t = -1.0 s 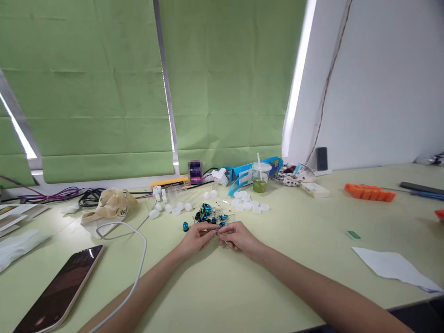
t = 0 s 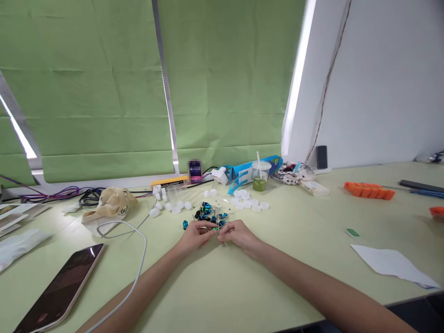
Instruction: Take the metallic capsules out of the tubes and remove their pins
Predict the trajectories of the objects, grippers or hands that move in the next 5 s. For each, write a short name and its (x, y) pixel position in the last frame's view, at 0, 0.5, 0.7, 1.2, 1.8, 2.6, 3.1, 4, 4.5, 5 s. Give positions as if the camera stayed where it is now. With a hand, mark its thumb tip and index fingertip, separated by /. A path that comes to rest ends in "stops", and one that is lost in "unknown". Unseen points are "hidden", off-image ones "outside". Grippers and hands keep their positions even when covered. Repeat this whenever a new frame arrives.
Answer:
green metallic capsule: (216, 229) (216, 231) (216, 231) (215, 230) (215, 230) (215, 229) (215, 230) (215, 234) (200, 222) (198, 225)
bunch of thin metal pins: (224, 241) hidden hidden hidden hidden hidden hidden hidden (218, 232) (224, 231)
left hand: (218, 231)/(219, 229) (219, 231)/(221, 231) (219, 230)/(221, 230) (219, 229)/(220, 229) (218, 231)/(220, 229) (216, 230)/(219, 228) (217, 231)/(221, 229) (212, 234)/(222, 232) (202, 224)/(204, 220) (202, 226)/(202, 224)
right hand: (218, 238)/(221, 237) (218, 240)/(222, 236) (218, 240)/(222, 236) (217, 239)/(222, 236) (217, 235)/(222, 235) (219, 237)/(219, 236) (218, 239)/(220, 235) (221, 236)/(221, 233) (224, 231)/(220, 236) (231, 228)/(231, 237)

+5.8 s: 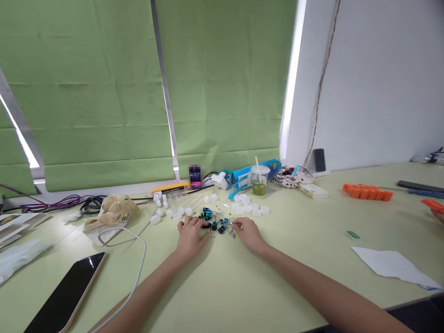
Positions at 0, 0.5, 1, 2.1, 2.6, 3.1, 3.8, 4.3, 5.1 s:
bunch of thin metal pins: (232, 231) (231, 230) hidden hidden hidden hidden hidden (226, 241) hidden
left hand: (205, 232)/(207, 227) (225, 232)/(222, 228) (218, 230)/(219, 228) (220, 233)/(218, 231) (219, 236)/(218, 234) (218, 236)/(221, 234) stops
right hand: (235, 225)/(231, 228) (231, 234)/(230, 241) (231, 230)/(227, 235) (223, 231)/(221, 235) (226, 232)/(224, 237) (224, 238)/(227, 240) (223, 237)/(226, 238) (222, 239)/(226, 241) (223, 236)/(223, 240)

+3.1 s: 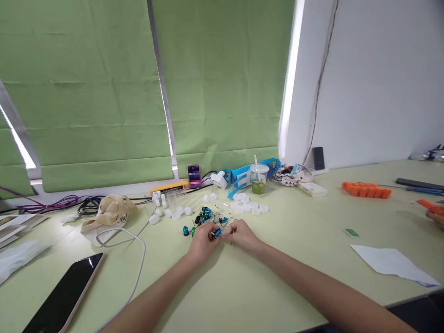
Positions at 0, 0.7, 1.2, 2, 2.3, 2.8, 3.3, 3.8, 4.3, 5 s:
bunch of thin metal pins: hidden hidden (225, 240) hidden hidden hidden (227, 240) (228, 240) (224, 231) (220, 234)
left hand: (217, 235)/(220, 233) (218, 234)/(221, 231) (218, 234)/(220, 230) (217, 234)/(220, 231) (218, 234)/(220, 230) (219, 234)/(221, 229) (218, 234)/(221, 230) (219, 236)/(222, 232) (217, 237)/(222, 231) (208, 240)/(218, 231)

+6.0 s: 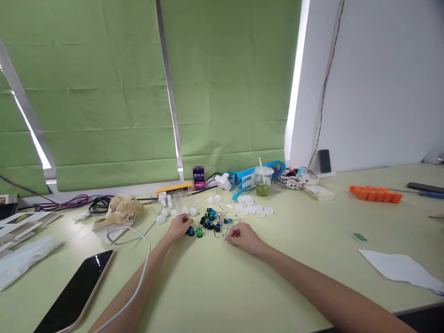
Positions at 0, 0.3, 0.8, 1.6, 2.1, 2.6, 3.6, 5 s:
left hand: (191, 220)/(189, 225) (204, 226)/(197, 227) (201, 228)/(206, 222) (211, 225)/(212, 224) (218, 221)/(220, 223) (221, 223)/(222, 226) (222, 228)/(226, 230) (222, 225)/(226, 228)
right hand: (228, 239)/(229, 244) (223, 242)/(226, 246) (229, 235)/(230, 240) (226, 232)/(226, 237) (227, 229)/(223, 232) (226, 230)/(224, 235) (228, 238)/(231, 240) (224, 235)/(228, 240)

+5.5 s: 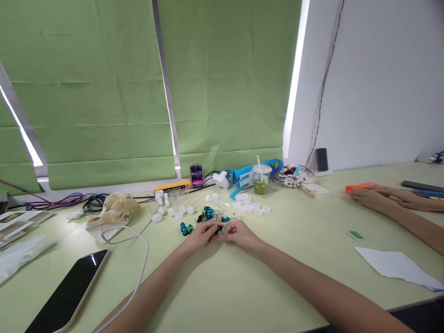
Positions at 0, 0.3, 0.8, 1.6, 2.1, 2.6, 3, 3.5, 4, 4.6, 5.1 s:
dark metallic capsule: (219, 228) (217, 228) (216, 230) (193, 214) (187, 221) stops
dark teal metallic capsule: (215, 226) (215, 226) (215, 226) (215, 226) (215, 226) (212, 227) (209, 226) (208, 225) (210, 226) (210, 228) (204, 224)
bunch of thin metal pins: (225, 236) (225, 236) (224, 229) (224, 229) (224, 228) (221, 230) (219, 230) (217, 230) hidden hidden hidden
left hand: (220, 225)/(225, 227) (218, 223)/(222, 226) (216, 226)/(222, 226) (194, 216)/(193, 212) (194, 219)/(195, 220) (215, 230)/(215, 229) (214, 225)/(211, 226) (212, 230)/(211, 225) (215, 230)/(212, 224) (216, 234)/(213, 226) (208, 224)/(211, 222)
right hand: (221, 237)/(227, 237) (222, 234)/(227, 234) (224, 232)/(227, 238) (226, 228)/(228, 233) (228, 231)/(228, 235) (225, 231)/(225, 237) (224, 229)/(224, 236) (221, 228)/(221, 234) (218, 229)/(216, 233) (218, 227)/(216, 231) (231, 217)/(230, 222)

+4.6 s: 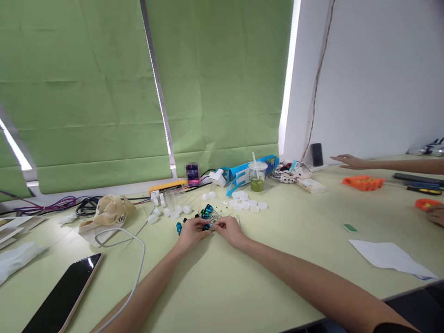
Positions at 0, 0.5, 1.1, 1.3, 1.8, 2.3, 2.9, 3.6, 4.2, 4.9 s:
dark teal metallic capsule: (206, 227) (200, 223) (196, 217) stops
blue metallic capsule: (222, 218) (222, 218) (223, 219) (222, 218) (212, 213) (210, 218) (210, 221) (212, 224) stops
left hand: (212, 232)/(210, 225) (205, 223)/(208, 221) (225, 222)/(224, 220) (224, 220)/(224, 220) (213, 213)/(216, 216) (212, 217)/(215, 219) (211, 220)/(213, 222) (212, 224)/(216, 224) stops
right hand: (214, 225)/(213, 230) (228, 215)/(226, 220) (227, 213)/(227, 217) (228, 208)/(227, 212) (219, 216)/(218, 220) (217, 219)/(217, 222) (216, 220)/(217, 226) (217, 230)/(221, 233) (215, 235)/(225, 232) (216, 235)/(221, 232)

